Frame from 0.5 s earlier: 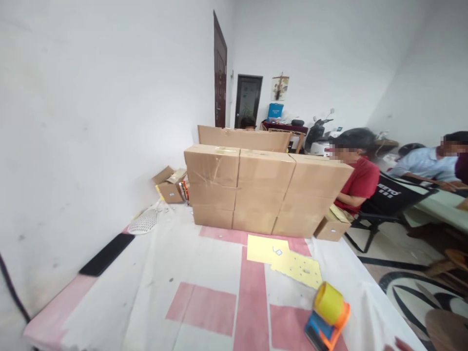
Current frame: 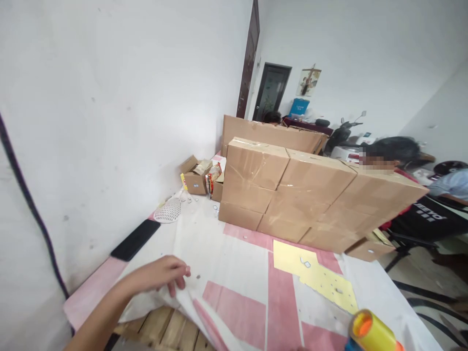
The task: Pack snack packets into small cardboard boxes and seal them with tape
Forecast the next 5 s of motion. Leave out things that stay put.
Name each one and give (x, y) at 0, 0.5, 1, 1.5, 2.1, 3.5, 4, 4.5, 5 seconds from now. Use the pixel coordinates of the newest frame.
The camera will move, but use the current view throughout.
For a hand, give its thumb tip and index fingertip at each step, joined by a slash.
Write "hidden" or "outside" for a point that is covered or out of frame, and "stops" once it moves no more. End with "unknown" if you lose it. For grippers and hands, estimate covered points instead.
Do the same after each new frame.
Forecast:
small cardboard box with torn flaps: (195, 176) (195, 176) (195, 176) (195, 176) (195, 176) (192, 172) (248, 271) (278, 306) (287, 316)
white and pink tablecloth: (245, 288) (249, 296) (254, 300) (255, 308) (255, 298) stops
left hand: (191, 281)/(186, 292) (205, 217)/(203, 216) outside/(135, 325) outside (206, 286)/(212, 267) (186, 174)/(186, 177) (201, 295)/(207, 294) (241, 322)/(263, 292) (250, 335)/(246, 303)

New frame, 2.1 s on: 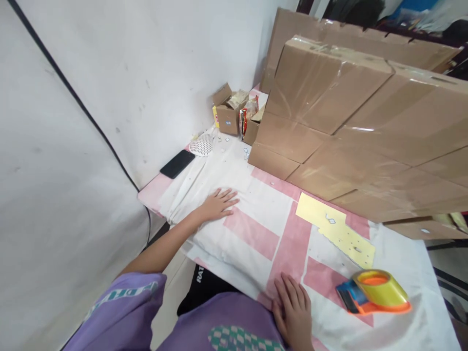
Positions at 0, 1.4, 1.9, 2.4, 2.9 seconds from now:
small cardboard box with torn flaps: (230, 111) (228, 103) (275, 211) (300, 243) (307, 253)
left hand: (233, 212)/(239, 200) (221, 105)/(221, 109) (230, 215)/(235, 216) (261, 243)/(286, 229) (267, 252)/(269, 232)
right hand: (279, 300)/(275, 282) (284, 233)/(284, 221) (304, 242)/(311, 219) (320, 280)/(307, 248) (345, 303)/(338, 263)

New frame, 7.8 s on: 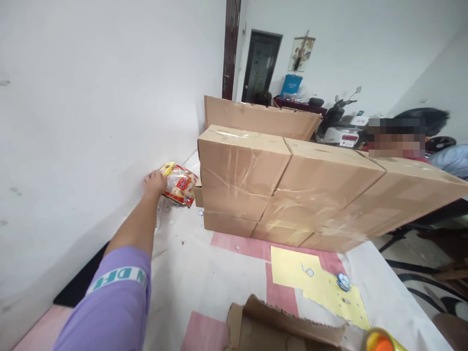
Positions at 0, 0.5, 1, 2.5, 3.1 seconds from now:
small cardboard box with torn flaps: (285, 333) (285, 333) outside outside outside
yellow snack carton: (167, 172) (144, 168) outside outside outside
left hand: (170, 177)/(164, 175) (140, 170)/(115, 160) outside outside/(250, 337) outside/(249, 350)

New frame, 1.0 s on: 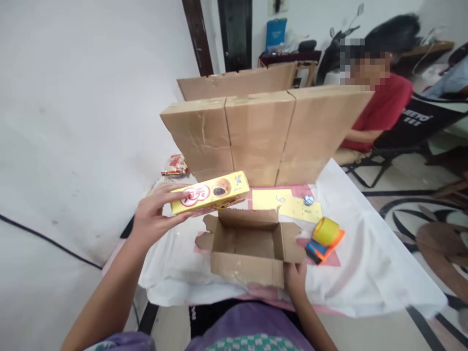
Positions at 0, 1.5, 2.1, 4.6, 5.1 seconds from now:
small cardboard box with torn flaps: (249, 249) (242, 246) (239, 251) (247, 249) (243, 252)
yellow snack carton: (211, 193) (242, 232) (242, 238) (242, 242) (242, 242)
left hand: (190, 209)/(189, 195) (224, 239)/(229, 230) (221, 242)/(228, 235) unknown
right hand: (291, 256)/(290, 248) (289, 252)/(287, 247) (286, 254)/(286, 244) (277, 245)/(276, 227) (277, 241)/(273, 236)

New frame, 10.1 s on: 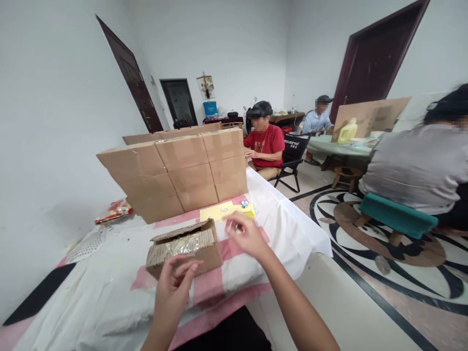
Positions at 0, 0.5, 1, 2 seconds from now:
small cardboard box with torn flaps: (184, 250) (186, 249) (188, 251) (220, 211)
strip of clear tape: (205, 249) (195, 237) (194, 235) hidden
left hand: (197, 263)/(184, 259) (186, 251)/(181, 238) (191, 256)/(197, 239) (181, 265)/(186, 255)
right hand: (225, 227)/(222, 218) (207, 228)/(207, 236) (195, 232)/(199, 234) (230, 226)/(247, 205)

